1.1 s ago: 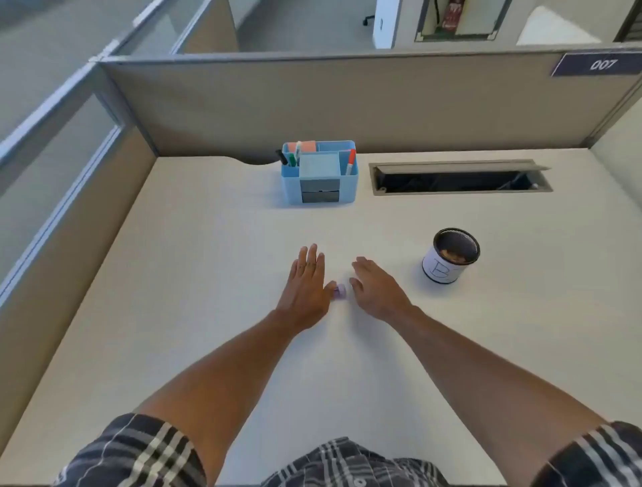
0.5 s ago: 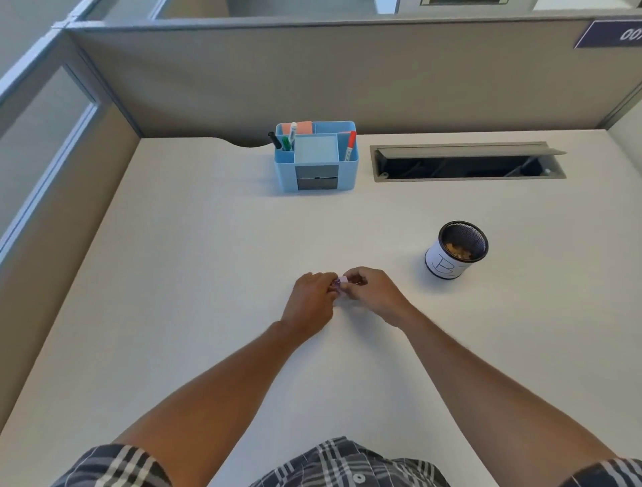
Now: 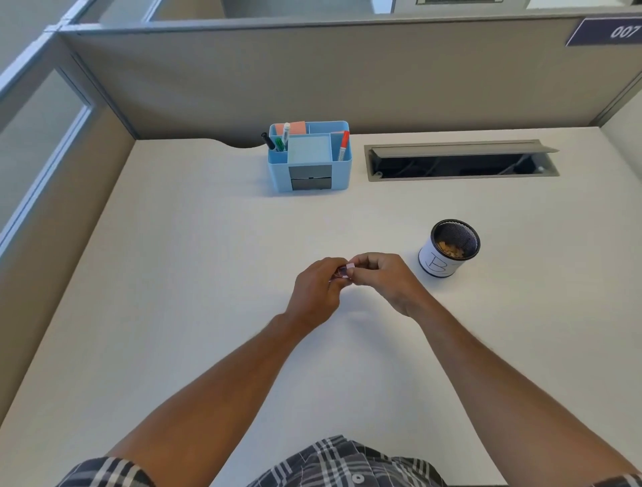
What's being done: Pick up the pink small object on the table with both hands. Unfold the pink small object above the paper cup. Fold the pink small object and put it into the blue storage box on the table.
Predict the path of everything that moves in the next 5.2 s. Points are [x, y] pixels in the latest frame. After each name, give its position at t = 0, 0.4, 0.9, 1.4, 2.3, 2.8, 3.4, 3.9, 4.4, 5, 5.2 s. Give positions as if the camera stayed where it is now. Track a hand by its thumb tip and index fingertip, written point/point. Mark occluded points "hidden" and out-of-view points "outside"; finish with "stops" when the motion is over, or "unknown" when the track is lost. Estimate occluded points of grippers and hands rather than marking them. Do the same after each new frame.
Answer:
pink translucent pencil sharpener body: [341, 271] [350, 268] [362, 263] [372, 249] [455, 228] [415, 228] [382, 237] [335, 242] [306, 172] [316, 149] [318, 150]
small pink sharpener cap with blade: [349, 267] [358, 264] [370, 258] [400, 237] [494, 221] [438, 225] [395, 232] [348, 238] [316, 172] [325, 152] [326, 152]
left hand: [344, 278]/[348, 268] [348, 276]/[357, 264] [358, 269]/[368, 254] [363, 261]/[368, 245] [436, 227]/[449, 211] [398, 241]/[403, 224] [374, 246]/[380, 229] [333, 251]/[339, 236] [299, 181]/[304, 165] [304, 158]/[312, 148] [303, 161]/[313, 150]
right hand: [348, 270]/[346, 271] [357, 267]/[354, 268] [369, 260]/[365, 261] [402, 242]/[400, 240] [491, 222]/[489, 222] [437, 228]/[434, 226] [395, 234]/[390, 225] [347, 240]/[343, 234] [329, 273]/[342, 259] [334, 279]/[341, 258] [334, 279]/[341, 258]

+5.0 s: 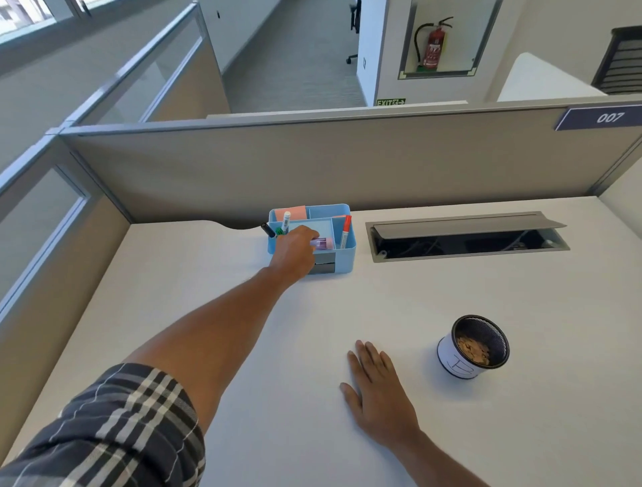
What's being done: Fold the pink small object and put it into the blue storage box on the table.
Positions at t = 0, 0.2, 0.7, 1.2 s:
left hand: [307, 248]/[315, 237] [305, 251]/[315, 238] [299, 262]/[307, 241] [305, 248]/[314, 229]

